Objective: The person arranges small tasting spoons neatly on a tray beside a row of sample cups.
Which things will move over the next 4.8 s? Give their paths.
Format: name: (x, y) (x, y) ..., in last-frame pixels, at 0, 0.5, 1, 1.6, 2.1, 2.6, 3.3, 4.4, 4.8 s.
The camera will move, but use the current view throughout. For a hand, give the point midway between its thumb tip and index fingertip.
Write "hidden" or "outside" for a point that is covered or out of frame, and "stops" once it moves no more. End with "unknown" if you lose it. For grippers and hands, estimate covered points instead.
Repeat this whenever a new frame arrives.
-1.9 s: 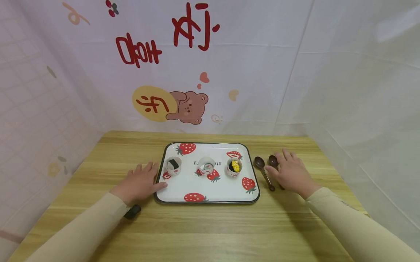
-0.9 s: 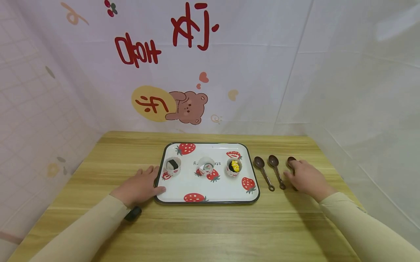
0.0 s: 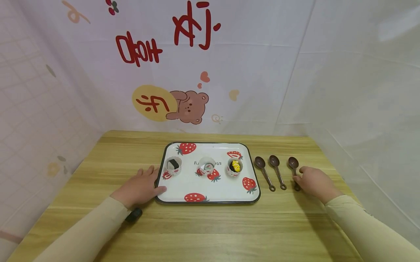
small brown spoon: (295, 172) (295, 171) (295, 171) (294, 171) (294, 169) (287, 161) (271, 156) (249, 158) (240, 160)
right hand: (300, 179) (299, 183) (300, 183) (299, 183) (300, 180) (293, 174) (276, 170) (252, 171) (243, 173)

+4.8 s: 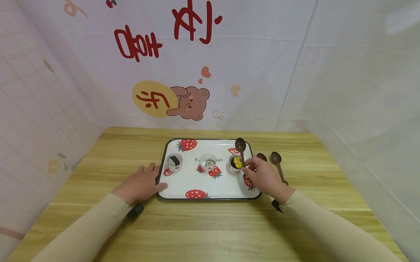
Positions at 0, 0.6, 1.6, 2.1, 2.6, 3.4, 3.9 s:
small brown spoon: (242, 157) (229, 158) (208, 161) (198, 164) (194, 167) (191, 171) (189, 171)
right hand: (245, 170) (231, 171) (209, 175) (198, 177) (195, 180) (191, 183) (190, 184)

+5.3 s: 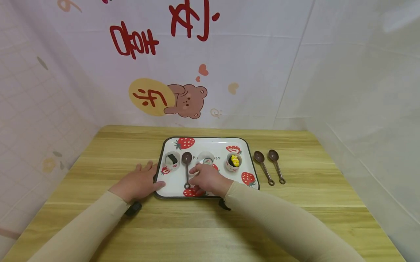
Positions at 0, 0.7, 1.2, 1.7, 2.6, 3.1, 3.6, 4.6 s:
right hand: (189, 181) (200, 171) (219, 161) (230, 156) (241, 153) (247, 154) (259, 153) (275, 163)

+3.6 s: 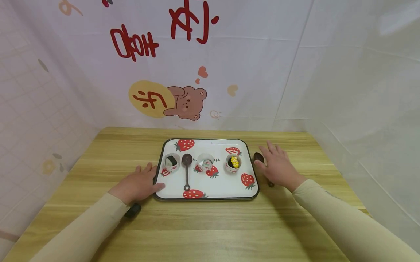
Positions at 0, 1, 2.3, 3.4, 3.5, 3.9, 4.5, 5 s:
right hand: (259, 155) (275, 165) (281, 178) (281, 180) (281, 180) (281, 179) (280, 176) (278, 173)

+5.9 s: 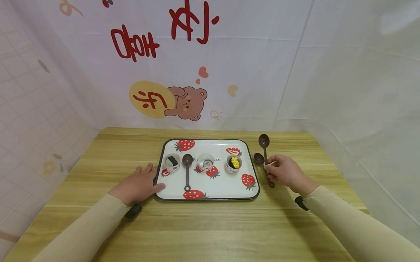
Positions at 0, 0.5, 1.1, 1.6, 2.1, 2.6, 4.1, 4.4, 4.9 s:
small brown spoon: (266, 154) (258, 155) (249, 157) (243, 160) (237, 161) (231, 164) (223, 169) (220, 171) (220, 171)
right hand: (267, 168) (259, 170) (249, 172) (243, 175) (238, 178) (233, 180) (226, 185) stops

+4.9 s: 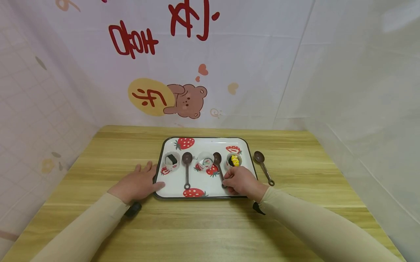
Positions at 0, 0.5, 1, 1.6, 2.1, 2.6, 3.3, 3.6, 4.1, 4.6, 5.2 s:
right hand: (224, 185) (224, 185) (224, 185) (225, 183) (229, 179) (235, 173) (242, 166) (245, 163) (250, 162) (254, 162) (259, 162)

